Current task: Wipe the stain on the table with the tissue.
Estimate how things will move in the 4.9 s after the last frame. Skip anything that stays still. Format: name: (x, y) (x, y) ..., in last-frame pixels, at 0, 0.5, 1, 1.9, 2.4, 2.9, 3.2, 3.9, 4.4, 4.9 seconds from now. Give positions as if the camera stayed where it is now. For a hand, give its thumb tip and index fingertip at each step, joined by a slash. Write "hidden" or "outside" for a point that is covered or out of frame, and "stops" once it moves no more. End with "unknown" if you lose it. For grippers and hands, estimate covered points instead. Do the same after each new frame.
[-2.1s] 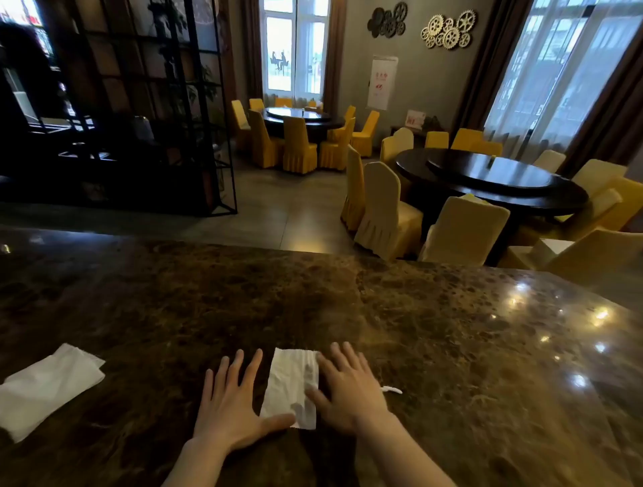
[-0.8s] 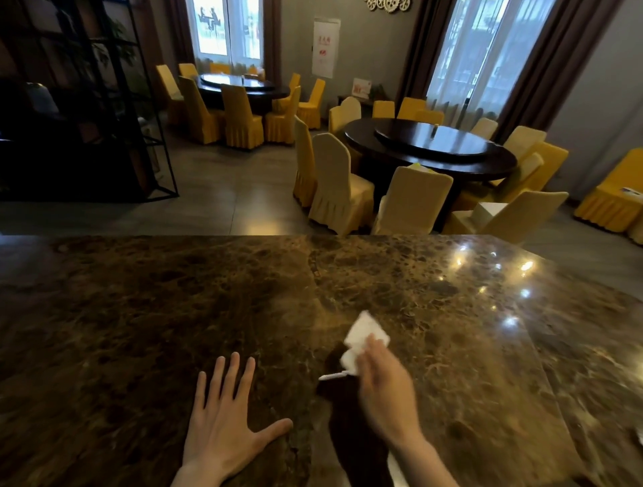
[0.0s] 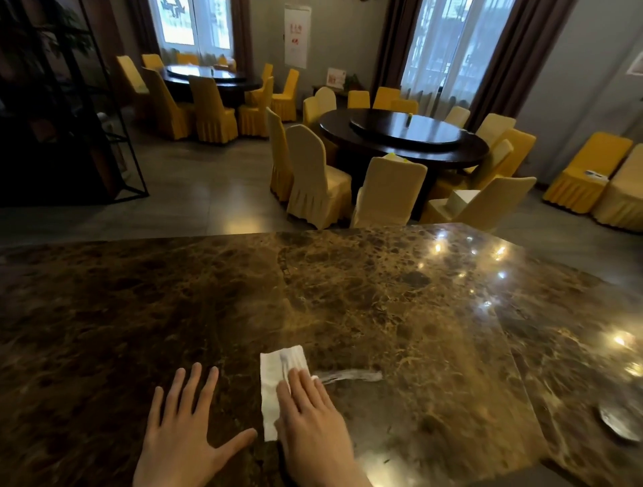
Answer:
white folded tissue: (280, 387) (346, 367) (360, 362) (314, 376) (300, 375) (301, 381) (318, 380) (371, 353) (340, 370) (339, 375)
right hand: (277, 430)/(280, 389) (308, 397)/(306, 357) (332, 381)/(330, 340) (317, 414)/(321, 377) (301, 434)/(298, 406) (306, 419)/(300, 395) (320, 403)/(313, 400) (376, 377)/(361, 369) (341, 408)/(328, 399) (333, 413)/(326, 396)

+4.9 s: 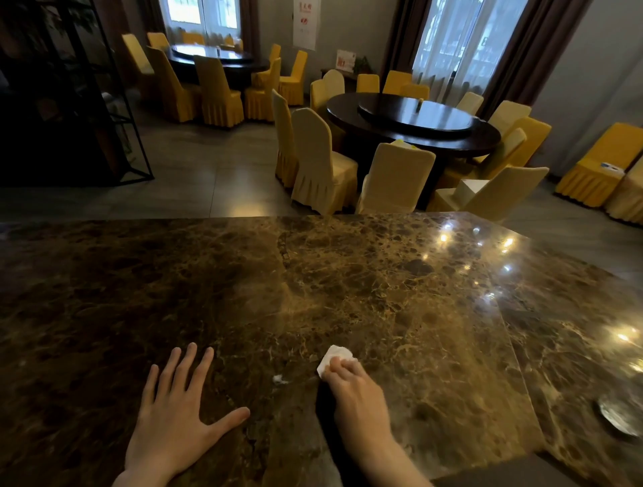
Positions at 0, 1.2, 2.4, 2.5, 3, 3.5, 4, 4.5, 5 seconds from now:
white folded tissue: (335, 359) (301, 355) (299, 358) (286, 375) (287, 369) (270, 363) (349, 336) (274, 396) (326, 432)
left hand: (245, 407)/(203, 343) (242, 403)/(202, 340) (245, 409)/(204, 345) (245, 409)/(204, 344) (244, 409)/(203, 344) (243, 409)/(203, 344) (245, 408)/(203, 343) (244, 409)/(202, 345) (256, 423)/(222, 363)
right hand: (327, 397)/(320, 380) (306, 400)/(290, 390) (296, 390)/(288, 385) (285, 405)/(276, 398) (264, 404)/(261, 384) (255, 389)/(243, 369) (335, 360)/(323, 343) (288, 398)/(265, 380) (324, 443)/(313, 404)

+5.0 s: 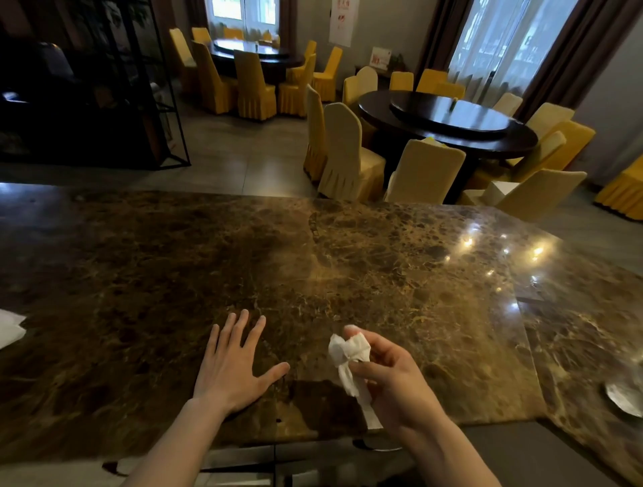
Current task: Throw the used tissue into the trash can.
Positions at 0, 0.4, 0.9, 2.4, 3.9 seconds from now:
white folded tissue: (349, 359) (348, 371) (350, 317) (366, 314) (306, 460)
right hand: (346, 370)/(340, 336) (347, 354)/(343, 355) (356, 319)/(354, 298) (374, 304)/(372, 318) (316, 468)/(307, 452)

